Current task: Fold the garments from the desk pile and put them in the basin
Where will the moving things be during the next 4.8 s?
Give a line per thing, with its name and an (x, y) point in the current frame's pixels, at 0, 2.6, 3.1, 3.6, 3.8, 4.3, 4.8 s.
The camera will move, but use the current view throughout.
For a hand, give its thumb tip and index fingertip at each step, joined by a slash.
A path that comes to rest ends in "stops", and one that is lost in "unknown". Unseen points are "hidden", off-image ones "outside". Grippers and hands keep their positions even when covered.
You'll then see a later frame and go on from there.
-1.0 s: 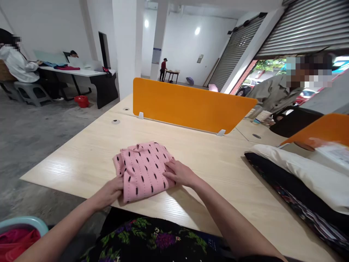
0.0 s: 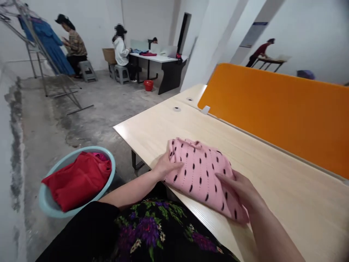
white zip-up jacket: hidden outside (270, 171) (253, 181) (252, 184) (244, 176) (221, 169)
left hand: (183, 164)/(177, 151) (208, 165)/(204, 161) (218, 160)/(219, 142) (198, 165)/(200, 158) (187, 160)/(194, 155) (229, 147)/(234, 133) (203, 160)/(216, 169)
right hand: (215, 172)/(217, 168) outside (263, 203)/(272, 193) (262, 231)/(263, 207) (269, 236)/(256, 210) (202, 187)/(195, 179) (203, 187)/(205, 188)

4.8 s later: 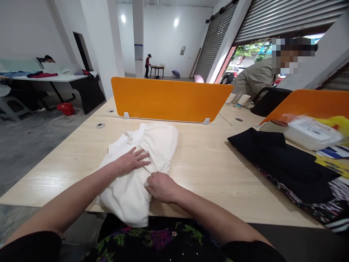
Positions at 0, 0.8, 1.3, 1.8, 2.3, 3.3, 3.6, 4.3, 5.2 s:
white zip-up jacket: (139, 169) (148, 171) (154, 189) (154, 176) (154, 165) (152, 170) (149, 172) (155, 171) (161, 162)
left hand: (138, 164)/(150, 164) (134, 158)/(133, 158) (141, 184)/(141, 191) (132, 163)/(136, 154) (151, 179)/(155, 165) (91, 125)/(92, 117) (112, 146)/(109, 137) (134, 155)/(133, 147) (134, 184)/(135, 170)
right hand: (143, 189)/(147, 187) (161, 162)/(157, 143) (208, 235)/(201, 231) (173, 177)/(170, 163) (185, 140)/(183, 143) (182, 166)/(178, 161) (178, 154)/(182, 142) (204, 140)/(208, 134) (208, 182)/(204, 170)

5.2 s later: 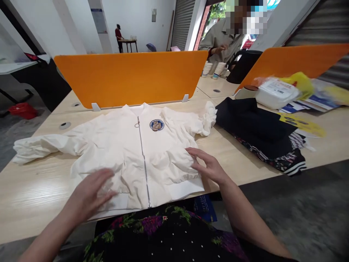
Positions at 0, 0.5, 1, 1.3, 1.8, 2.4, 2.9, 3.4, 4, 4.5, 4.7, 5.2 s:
white zip-up jacket: (139, 156) (140, 158) (140, 163) (138, 164) (141, 161) (139, 163) (140, 160) stops
left hand: (112, 189)/(113, 172) (76, 211)/(82, 202) (127, 177)/(129, 162) (135, 172)/(136, 160) (149, 160)/(150, 150) (148, 157)/(148, 150) (133, 133)/(133, 137) (128, 142)/(125, 141) (72, 135)/(60, 138) (60, 134)/(64, 130) (97, 140)/(100, 138) (119, 137)/(120, 132)
right hand: (189, 164)/(185, 152) (200, 172)/(199, 159) (165, 180)/(161, 163) (190, 145)/(188, 139) unknown

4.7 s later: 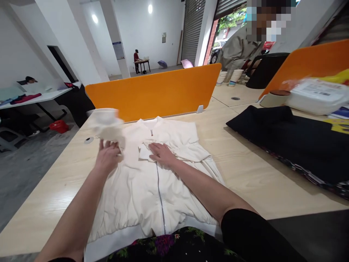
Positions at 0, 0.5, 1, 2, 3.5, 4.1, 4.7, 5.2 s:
left hand: (115, 155)/(117, 153) (135, 151)/(136, 146) (137, 140)/(141, 135) (130, 152)/(128, 145) stops
right hand: (150, 155)/(148, 146) (156, 148)/(154, 141) (152, 156)/(147, 155) (152, 154)/(150, 145) unknown

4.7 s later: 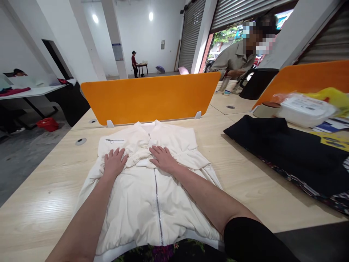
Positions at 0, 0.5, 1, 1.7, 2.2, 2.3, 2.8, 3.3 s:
left hand: (126, 156)/(124, 150) (126, 156)/(124, 150) (126, 156)/(124, 150) (126, 156)/(124, 149) (126, 156)/(124, 149) (126, 156)/(124, 149) (138, 155)/(136, 145) (142, 153)/(143, 146)

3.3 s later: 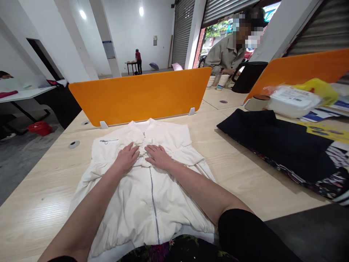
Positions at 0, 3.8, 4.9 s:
right hand: (146, 159)/(144, 149) (148, 159)/(146, 149) (161, 154)/(160, 145)

